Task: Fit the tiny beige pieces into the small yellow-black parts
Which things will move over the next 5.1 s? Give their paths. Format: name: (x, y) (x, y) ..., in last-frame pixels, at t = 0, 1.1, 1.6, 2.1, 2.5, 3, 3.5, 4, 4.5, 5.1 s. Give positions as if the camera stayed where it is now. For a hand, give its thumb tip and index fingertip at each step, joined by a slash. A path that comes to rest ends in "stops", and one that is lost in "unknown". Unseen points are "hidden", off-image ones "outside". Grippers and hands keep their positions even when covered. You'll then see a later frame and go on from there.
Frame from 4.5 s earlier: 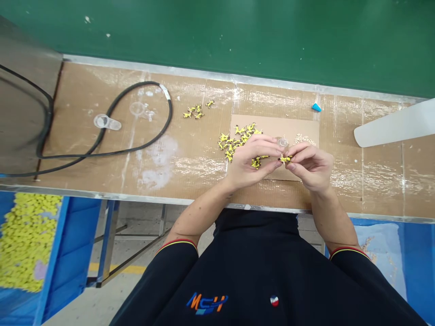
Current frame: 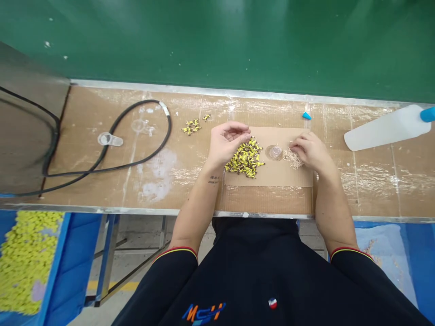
small yellow-black part: hidden hidden hidden hidden hidden hidden (250, 143) (250, 137) (255, 130) (256, 133)
tiny beige piece: hidden (302, 143) (281, 158) (278, 164) (280, 159) (279, 159) (286, 151) (281, 151) stops
left hand: (252, 137)/(248, 131) (250, 127)/(252, 131) (286, 158)/(283, 164) (285, 167)/(276, 169) (284, 161)/(277, 163) (285, 162)/(277, 164) (258, 136)/(254, 139) (251, 141)/(251, 137) (261, 133)/(263, 133) (263, 135)/(260, 131)
right hand: (292, 147)/(289, 151) (304, 142)/(308, 142) (281, 161)/(287, 150) (276, 167)/(276, 167) (280, 160)/(278, 161) (278, 161)/(278, 163) (288, 152)/(286, 156) (284, 152)/(281, 154) stops

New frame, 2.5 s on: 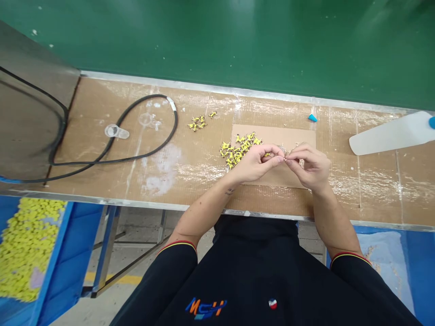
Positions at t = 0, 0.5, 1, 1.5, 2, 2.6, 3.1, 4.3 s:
small yellow-black part: hidden hidden (255, 142) (256, 136) (262, 130) (263, 132) (280, 152) (287, 158)
tiny beige piece: (285, 159) (285, 159) (291, 152) (285, 152) (285, 152) (285, 152) (298, 152) hidden
left hand: (290, 162)/(281, 163) (290, 162)/(282, 165) (264, 136)/(260, 139) (256, 141)/(257, 137) (267, 132)/(269, 133) (269, 135)/(266, 131) (285, 151)/(283, 146) (291, 161)/(288, 157)
right hand: (285, 161)/(283, 161) (283, 161)/(283, 163) (293, 153)/(290, 157) (288, 153)/(285, 155) (287, 153)/(285, 155) (286, 153)/(284, 155) (297, 151)/(298, 154) (290, 157)/(288, 158)

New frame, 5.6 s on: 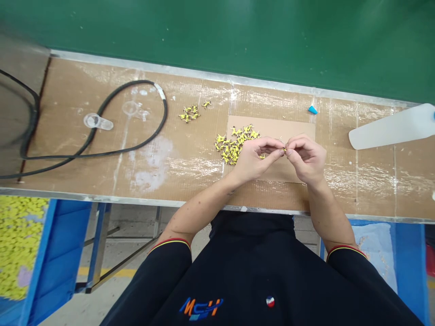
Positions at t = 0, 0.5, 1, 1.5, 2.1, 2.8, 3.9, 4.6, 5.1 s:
small yellow-black part: (285, 151) (284, 150) (286, 153) (287, 151) (193, 115) hidden hidden hidden hidden
left hand: (287, 152)/(285, 150) (282, 152)/(284, 153) (286, 154)/(285, 152) (286, 157)/(283, 151) (198, 115)/(198, 112) (231, 132)/(240, 132) (225, 123)/(233, 116) (235, 117)/(235, 114) (236, 117)/(237, 115)
right hand: (285, 150)/(286, 154) (284, 150)/(284, 155) (289, 156)/(289, 150) (285, 158)/(291, 157) (293, 146)/(297, 144) (293, 155)/(291, 154) (293, 156)/(291, 161) (292, 156)/(291, 162) (301, 153)/(301, 156)

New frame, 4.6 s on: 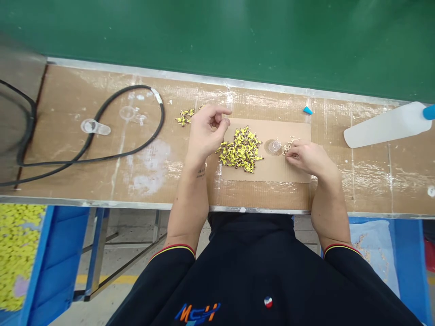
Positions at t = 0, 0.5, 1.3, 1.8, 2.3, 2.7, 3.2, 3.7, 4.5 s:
left hand: (231, 119)/(231, 116) (233, 119)/(233, 117) (216, 141)/(222, 140) (218, 140)/(224, 141) (216, 116)/(224, 118) (210, 106)/(213, 135) (218, 107)/(225, 109) (219, 111)/(226, 99) (218, 111)/(222, 98)
right hand: (289, 156)/(289, 162) (298, 152)/(298, 155) (304, 148)/(302, 148) (302, 143)/(308, 140) (269, 176)/(272, 182) (205, 209)/(194, 222) (210, 208)/(195, 220) (205, 209)/(198, 216) (201, 227)/(197, 230)

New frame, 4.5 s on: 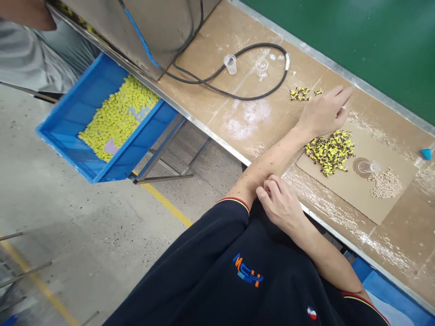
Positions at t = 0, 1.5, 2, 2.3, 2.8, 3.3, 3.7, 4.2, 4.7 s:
left hand: (337, 105)/(345, 95) (342, 97)/(343, 102) (340, 108)/(353, 100) (349, 110)/(363, 101) (337, 128)/(351, 123) (332, 123)/(340, 123) (334, 123)/(345, 119) stops
right hand: (265, 190)/(259, 191) (276, 189)/(263, 188) (277, 191)/(264, 190) (282, 186)/(271, 187) (275, 198)/(267, 200) (286, 187)/(275, 187) (280, 192)/(271, 193) (284, 187)/(273, 186) (280, 186)/(269, 186)

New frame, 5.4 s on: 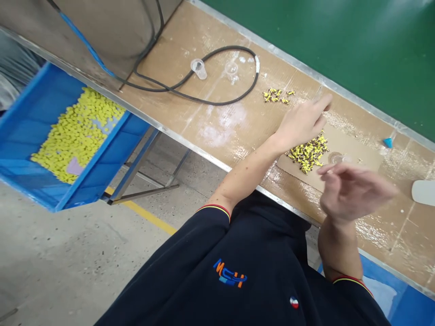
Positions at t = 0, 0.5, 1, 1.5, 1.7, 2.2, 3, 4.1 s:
small yellow-black part: hidden hidden hidden hidden (328, 121) (335, 123) (341, 139) (355, 161)
tiny beige piece: hidden (355, 156) (353, 158) (379, 163) (356, 162) (345, 162) (374, 164) hidden
left hand: (315, 115)/(329, 111) (352, 158)/(348, 160) (358, 159)/(337, 160) (342, 124)/(340, 132) (331, 119)/(335, 118) (340, 128)/(336, 121) (352, 147)/(341, 138) (361, 166)/(351, 158)
right hand: (325, 174)/(346, 174) (351, 161)/(391, 158) (350, 161)/(392, 156) (378, 162)/(408, 163) (352, 163)/(373, 159) (342, 163)/(360, 159) (375, 164)/(402, 164) (363, 163)/(380, 158)

